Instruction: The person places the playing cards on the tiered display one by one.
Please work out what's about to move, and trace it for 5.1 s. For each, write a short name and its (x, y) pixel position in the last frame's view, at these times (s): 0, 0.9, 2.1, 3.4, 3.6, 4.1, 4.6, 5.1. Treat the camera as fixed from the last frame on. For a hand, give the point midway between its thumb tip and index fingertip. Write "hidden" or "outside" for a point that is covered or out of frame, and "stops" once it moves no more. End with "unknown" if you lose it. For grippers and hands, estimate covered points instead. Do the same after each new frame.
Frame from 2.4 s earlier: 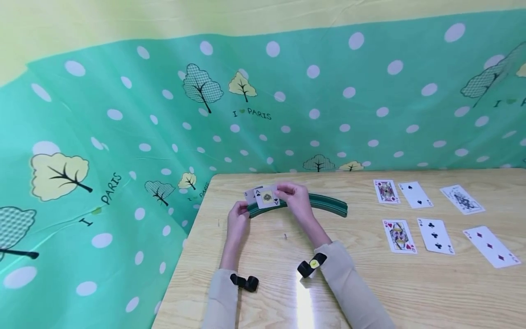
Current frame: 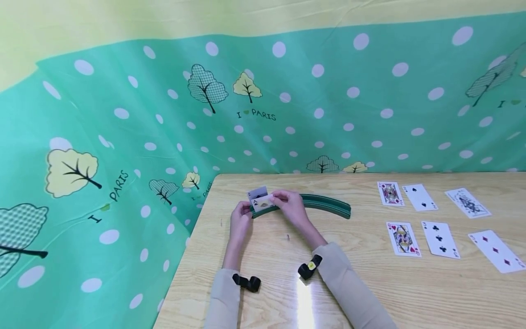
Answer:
diamond face card: (390, 193) (390, 193) (390, 193) (388, 193) (389, 193) (385, 195) (385, 188) (375, 179)
right hand: (267, 197) (306, 178) (384, 178) (394, 189) (397, 188) (391, 193) (386, 188) (376, 178)

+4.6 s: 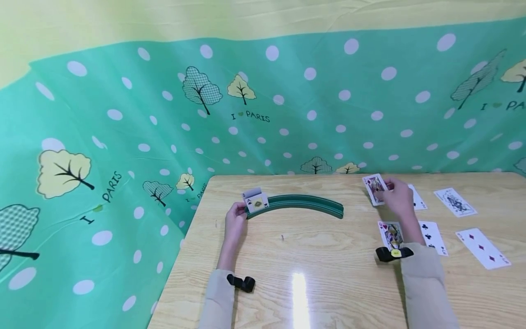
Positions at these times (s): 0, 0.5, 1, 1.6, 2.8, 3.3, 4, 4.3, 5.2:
diamond face card: (376, 189) (366, 180) (349, 180) (341, 180) (321, 186) (316, 188) (302, 182) (297, 178) (283, 186)
right hand: (378, 189) (368, 180) (351, 179) (345, 179) (327, 186) (322, 187) (308, 180) (303, 177) (288, 185)

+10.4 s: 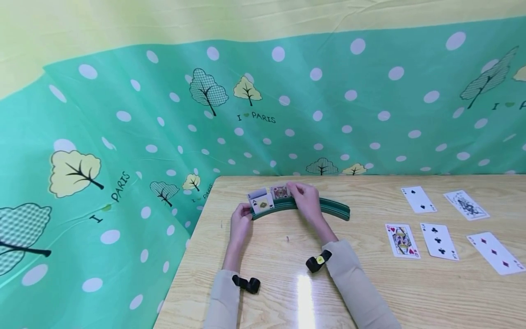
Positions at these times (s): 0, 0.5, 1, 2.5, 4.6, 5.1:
three of diamonds playing card: (495, 252) (495, 252) (495, 252) (495, 252) hidden (483, 222)
right hand: (290, 192) (302, 176) (330, 179) (402, 178) unknown

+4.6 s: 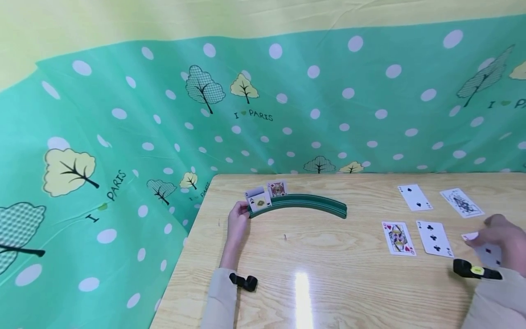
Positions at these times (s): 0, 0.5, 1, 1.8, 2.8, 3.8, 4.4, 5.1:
three of diamonds playing card: hidden (477, 220) (457, 202) (430, 194) (399, 184) (382, 184) (361, 183) (333, 179)

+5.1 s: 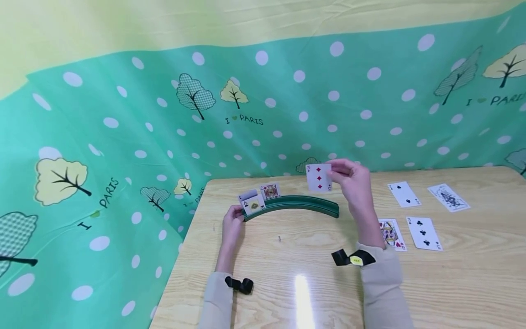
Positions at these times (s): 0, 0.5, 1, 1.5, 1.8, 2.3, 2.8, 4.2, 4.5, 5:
three of diamonds playing card: (319, 177) (301, 183) (294, 189) (286, 193) (285, 194) (283, 196) (280, 198) (278, 201) stops
right hand: (326, 168) (307, 177) (299, 183) (291, 190) (289, 191) (287, 193) (284, 194) (282, 198) stops

